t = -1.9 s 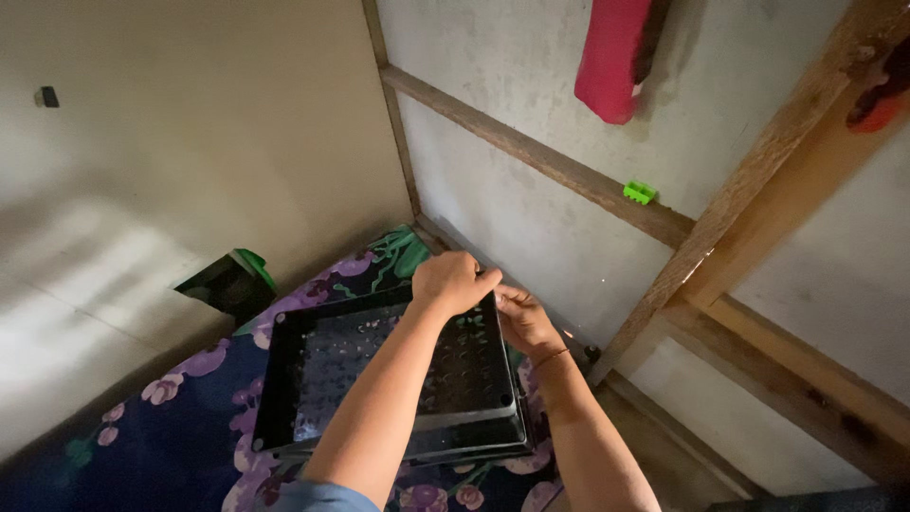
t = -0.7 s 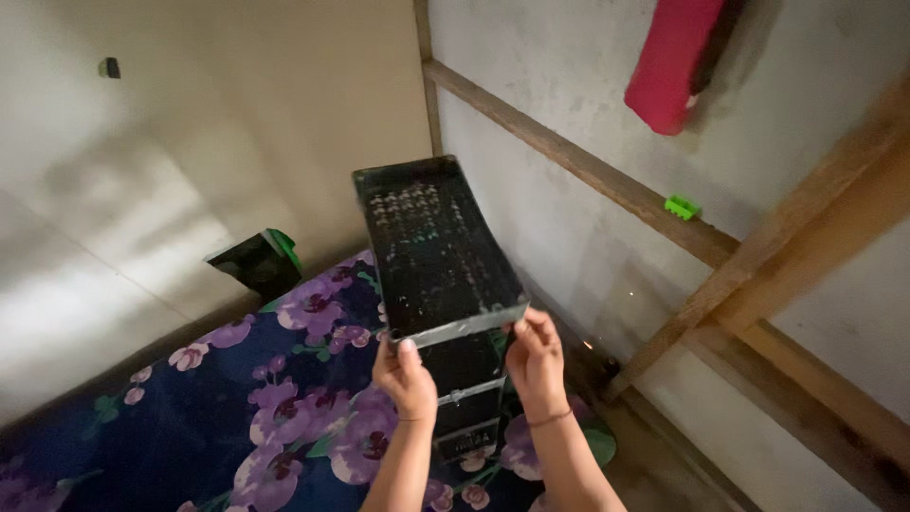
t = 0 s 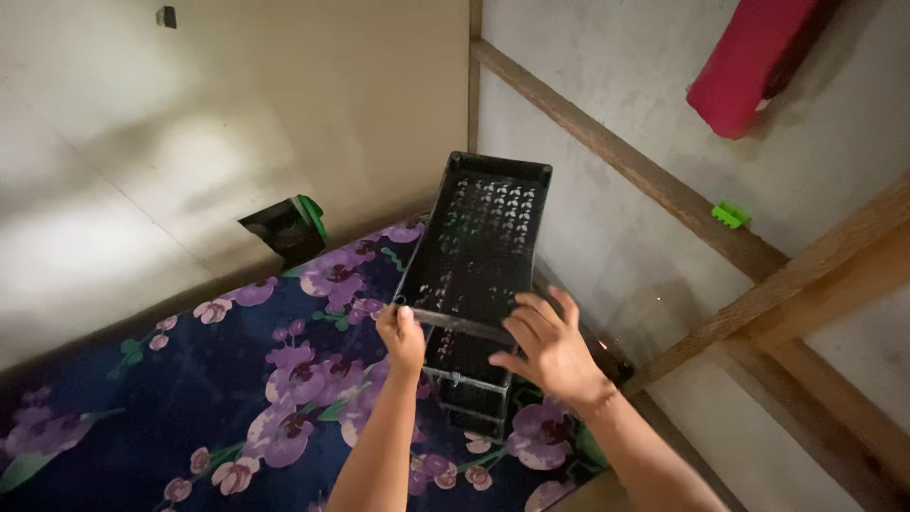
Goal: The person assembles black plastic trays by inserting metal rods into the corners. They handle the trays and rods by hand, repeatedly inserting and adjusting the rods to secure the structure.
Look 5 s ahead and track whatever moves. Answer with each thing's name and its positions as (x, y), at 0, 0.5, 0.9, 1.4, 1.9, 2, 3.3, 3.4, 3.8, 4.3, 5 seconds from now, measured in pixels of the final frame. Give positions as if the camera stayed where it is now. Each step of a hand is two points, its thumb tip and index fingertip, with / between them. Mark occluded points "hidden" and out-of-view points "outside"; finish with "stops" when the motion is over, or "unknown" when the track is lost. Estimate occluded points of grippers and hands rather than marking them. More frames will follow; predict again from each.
black perforated plastic tray: (476, 245) (468, 248) (480, 244) (480, 246) (488, 247) (483, 244) (500, 226) (511, 210) (507, 209) (487, 232) (476, 246)
black tiered plastic rack: (469, 377) (450, 364) (448, 359) (447, 362) (457, 359) (452, 354) (457, 353) (455, 350) (455, 350) (442, 350) (476, 326)
black metal rod: hidden hidden hidden hidden hidden hidden (409, 327) (406, 325) (409, 329) (401, 330) (403, 378)
left hand: (405, 304)/(411, 317) (500, 359)/(501, 338) (502, 348)/(515, 335) (505, 370)/(498, 332) (508, 350)/(512, 353) (504, 349)/(511, 350) (489, 341)/(505, 350) (499, 343)/(509, 348) (501, 347)/(507, 364) (503, 349)/(501, 346) (469, 395)/(460, 351)
right hand: (497, 355)/(513, 323) (460, 337)/(492, 341) (462, 339)/(493, 346) (457, 341)/(493, 349) (507, 316)/(535, 298) (517, 309)/(525, 297) (519, 312)/(512, 305) (525, 298)/(519, 292) (519, 297)/(515, 286) (514, 308)/(508, 296) (518, 326)/(509, 310)

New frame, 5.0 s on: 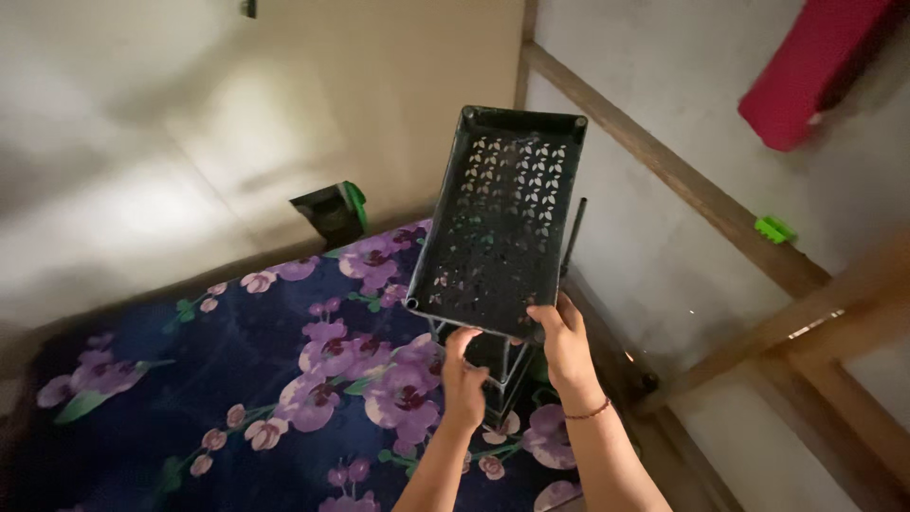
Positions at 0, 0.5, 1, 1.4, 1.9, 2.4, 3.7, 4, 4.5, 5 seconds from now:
black perforated plastic tray: (498, 220) (400, 259) (312, 338) (298, 366) (321, 401) (331, 420) (333, 433) stops
black tiered plastic rack: (498, 367) (498, 367) (498, 367) (498, 367) (498, 367) (498, 367) (498, 367) (361, 278) (411, 283) (481, 289)
black metal rod: (434, 334) (434, 334) (434, 334) (434, 334) (434, 334) (434, 334) (434, 334) (407, 308) (439, 327) (526, 377)
black metal rod: hidden hidden hidden (447, 334) (447, 334) (447, 334) (447, 334) (461, 339) (517, 321) (594, 302)
black metal rod: hidden hidden (492, 200) (492, 200) (492, 200) (492, 200) (492, 200) (487, 205) (451, 207) (433, 249)
left hand: (481, 369)/(478, 327) (313, 392)/(312, 338) (269, 448)/(247, 403) (265, 444)/(252, 419) (289, 457)/(279, 437) (312, 475)/(302, 456) (382, 357)/(371, 335) (422, 345)/(412, 319) (446, 366)/(442, 354) (518, 394)/(517, 384)
right hand: (534, 307)/(528, 292) (471, 342)/(461, 319) (372, 387)/(380, 344) (348, 394)/(350, 367) (360, 421)/(361, 403) (356, 434)/(358, 414) (434, 398)/(439, 390) (468, 375)/(489, 367) (522, 353)/(529, 354) (591, 338)/(596, 334)

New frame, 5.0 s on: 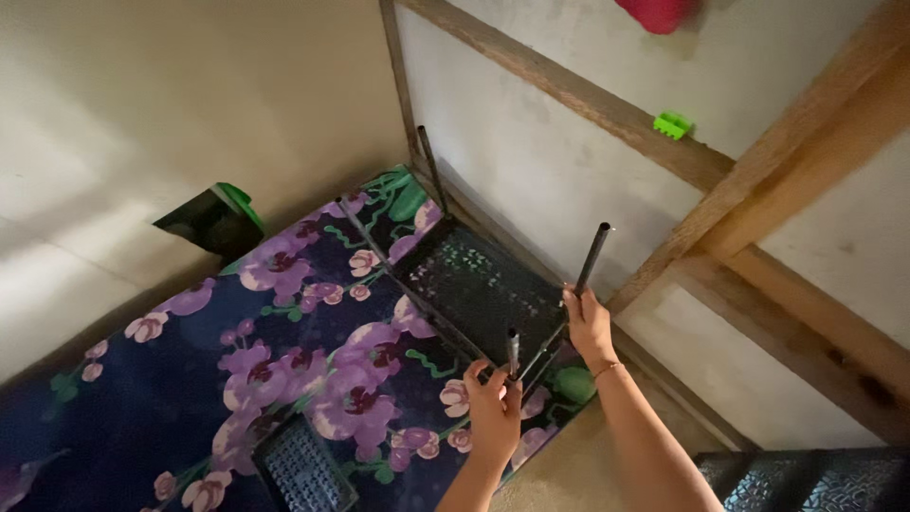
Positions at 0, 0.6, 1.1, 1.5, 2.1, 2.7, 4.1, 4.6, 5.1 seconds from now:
black tiered plastic rack: (476, 296) (482, 296) (486, 297) (487, 298) (484, 297) (488, 297) (549, 328) stops
black metal rod: (513, 356) (540, 340) (557, 339) (561, 341) (556, 333) (570, 344) (334, 369) (300, 450) (313, 453)
black metal rod: (590, 265) (611, 255) (621, 257) (619, 262) (613, 259) (616, 268) hidden hidden hidden
black metal rod: (365, 235) (378, 229) (392, 231) (389, 236) (384, 241) (386, 244) (416, 215) hidden hidden
left hand: (515, 381)/(510, 369) (539, 372)/(526, 364) (543, 371)/(538, 348) (540, 377)/(538, 353) (541, 380)/(539, 353) (535, 387)/(538, 366) (373, 446)/(368, 429) (327, 489)/(318, 482) (331, 482)/(334, 478)
right hand: (569, 294)/(571, 287) (589, 305)/(601, 297) (536, 347)/(531, 351) (534, 342)/(530, 360) (549, 348)/(532, 360) (566, 351)/(546, 366) (360, 422)/(349, 413) (310, 476)/(316, 467) (327, 478)/(328, 470)

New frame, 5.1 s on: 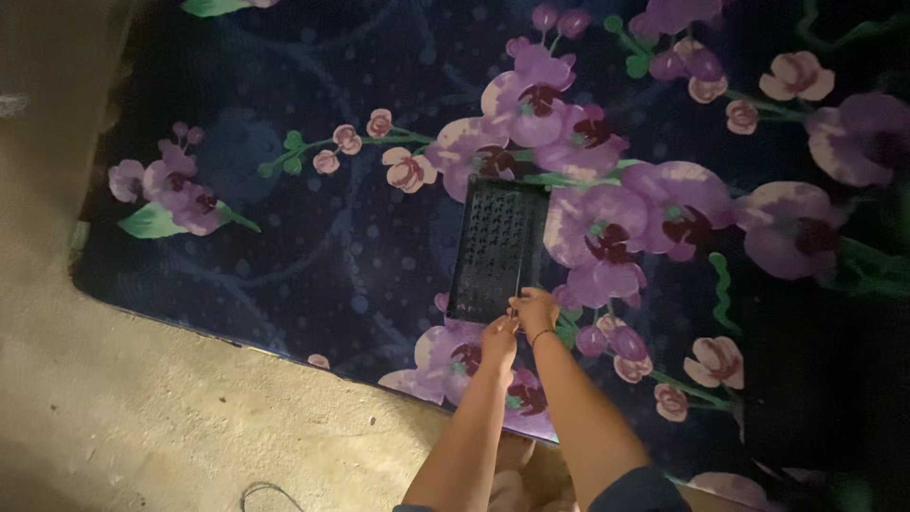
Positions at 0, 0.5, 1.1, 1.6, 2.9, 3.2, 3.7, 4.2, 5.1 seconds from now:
black tiered plastic rack: (832, 398) (832, 398) (832, 398) (832, 398) outside outside outside outside outside
left hand: (516, 318)/(518, 310) (507, 302)/(523, 306) (538, 348)/(549, 332) outside outside outside outside outside outside
right hand: (509, 296)/(515, 285) (509, 297)/(506, 287) (555, 356)/(553, 330) outside outside outside outside outside unknown

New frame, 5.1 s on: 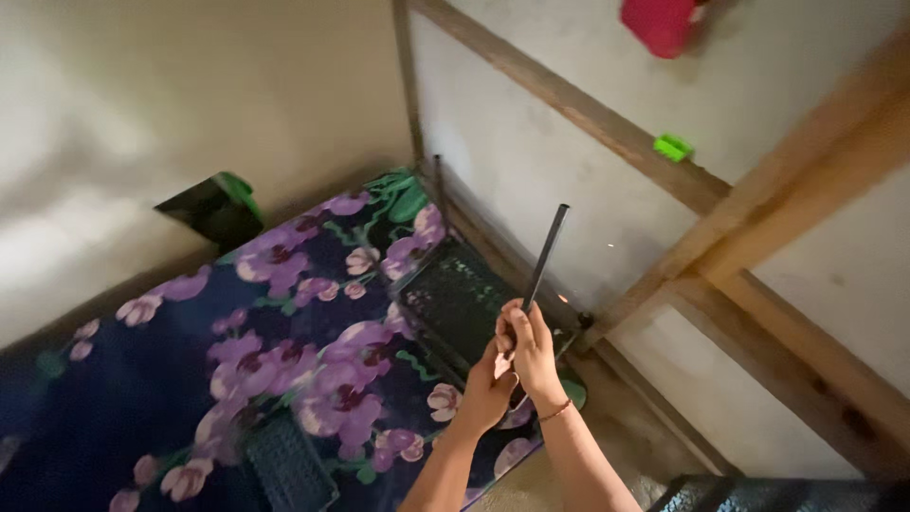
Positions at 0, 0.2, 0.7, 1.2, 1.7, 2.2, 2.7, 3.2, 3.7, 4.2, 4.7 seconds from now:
black tiered plastic rack: (469, 310) (469, 310) (469, 310) (469, 310) (469, 310) (469, 310) (469, 310) (469, 310) (483, 336) (482, 340) (492, 335)
black metal rod: (542, 270) (476, 286) (264, 385) (253, 444) (281, 444) (291, 433) hidden hidden hidden hidden hidden
black metal rod: (398, 306) (398, 306) (398, 306) (398, 306) (398, 306) (398, 306) (398, 306) (398, 306) (354, 284) (357, 324) (383, 336)
left hand: (512, 371)/(512, 334) (461, 372)/(464, 360) (316, 456)/(330, 444) (304, 495)/(289, 490) (311, 488)/(310, 477) (326, 492)/(318, 472) (323, 477)/(318, 462) (336, 426)/(333, 409) (384, 350)/(380, 331) (391, 336)/(384, 319) (409, 357)/(406, 344)
right hand: (518, 311)/(507, 315) (458, 329)/(452, 339) (308, 443)/(306, 436) (276, 473)/(281, 471) (301, 482)/(303, 471) (311, 475)/(313, 467) (314, 464)/(319, 457) (333, 427)/(338, 407) (438, 367)/(447, 348) (459, 376)/(469, 375) (455, 358)/(467, 353)

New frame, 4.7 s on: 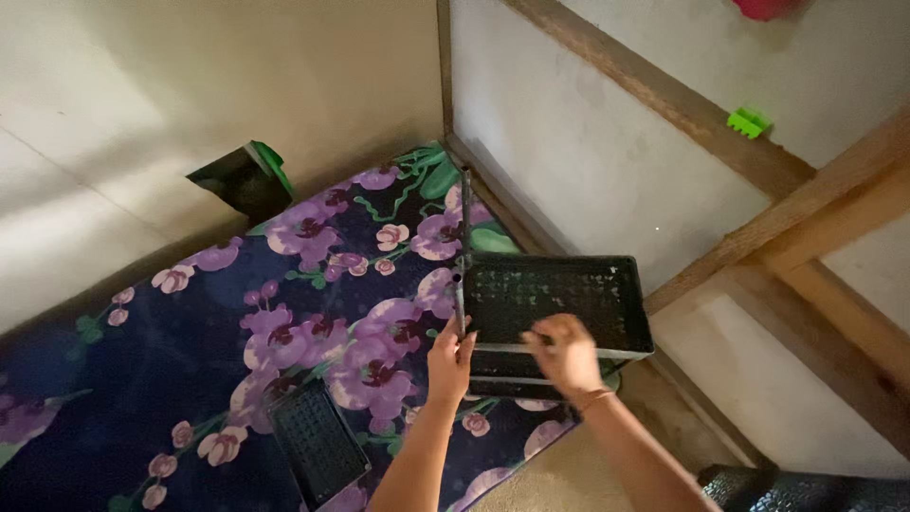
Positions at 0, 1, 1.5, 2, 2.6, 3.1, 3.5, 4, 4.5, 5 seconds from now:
black tiered plastic rack: (552, 313) (553, 327) (555, 330) (555, 326) (573, 335) stops
black metal rod: (459, 306) (464, 317) (464, 313) (466, 281) (479, 265) (444, 299) (366, 339) (316, 396) (334, 417) (340, 407)
left hand: (470, 331)/(466, 317) (467, 353)/(467, 342) (471, 361)/(472, 349) (466, 353)/(455, 323) (448, 360)/(454, 341) (437, 389)/(440, 380) (372, 424)/(386, 423) (332, 459)/(330, 452) (353, 456)/(341, 453) (356, 459)/(351, 460)
right hand: (525, 335)/(538, 330) (441, 325)/(450, 346) (444, 330)/(455, 354) (457, 317)/(458, 322) (474, 315)/(461, 302) (432, 355)/(421, 337) (366, 402)/(359, 399) (318, 436)/(322, 427) (329, 442)/(332, 436) (342, 439)/(343, 433)

